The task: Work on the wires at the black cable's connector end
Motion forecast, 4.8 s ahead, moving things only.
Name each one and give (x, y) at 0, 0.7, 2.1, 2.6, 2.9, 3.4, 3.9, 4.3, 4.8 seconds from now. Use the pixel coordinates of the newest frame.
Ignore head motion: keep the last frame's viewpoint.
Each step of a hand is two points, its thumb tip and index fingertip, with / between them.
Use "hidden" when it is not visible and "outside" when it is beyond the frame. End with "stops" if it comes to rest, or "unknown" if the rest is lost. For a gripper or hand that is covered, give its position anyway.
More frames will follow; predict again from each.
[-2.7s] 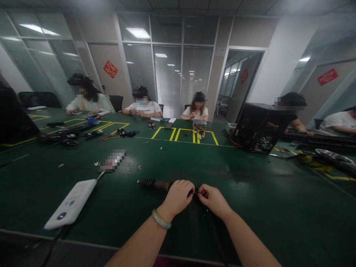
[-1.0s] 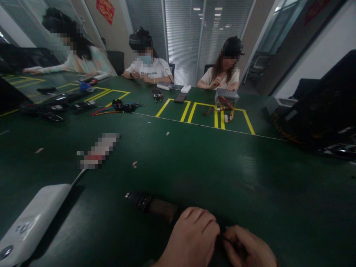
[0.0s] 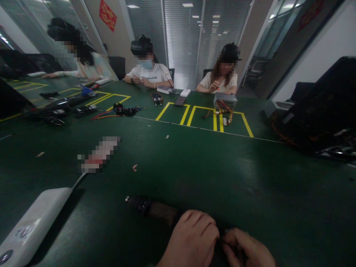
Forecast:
thick black cable assembly with connector: (175, 216) (174, 214) (171, 208) (176, 195) stops
left hand: (216, 240)/(217, 238) (216, 241)/(216, 237) (214, 229)/(218, 228) (214, 208)/(216, 206) (213, 208)/(217, 208) (211, 206)/(216, 207) (212, 206)/(217, 205) stops
right hand: (226, 246)/(227, 250) (226, 241)/(225, 242) (226, 227)/(224, 227) (222, 208)/(221, 209) stops

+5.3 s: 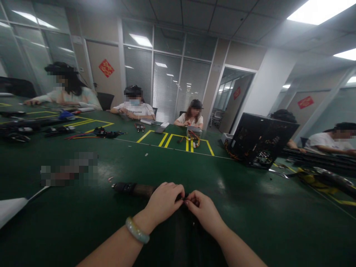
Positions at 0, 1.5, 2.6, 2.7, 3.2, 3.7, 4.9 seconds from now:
left hand: (182, 199)/(182, 197) (183, 200)/(183, 198) (184, 199)/(184, 199) (184, 199)/(185, 198) (183, 198)/(185, 193) (182, 198)/(188, 187) (184, 198)/(191, 185)

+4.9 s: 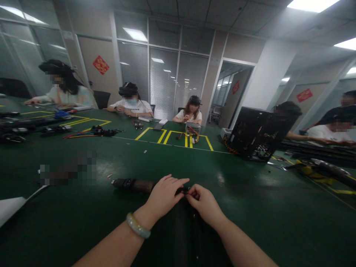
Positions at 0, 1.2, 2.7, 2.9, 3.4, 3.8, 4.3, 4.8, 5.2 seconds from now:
left hand: (183, 192)/(190, 180) (182, 193)/(183, 192) stops

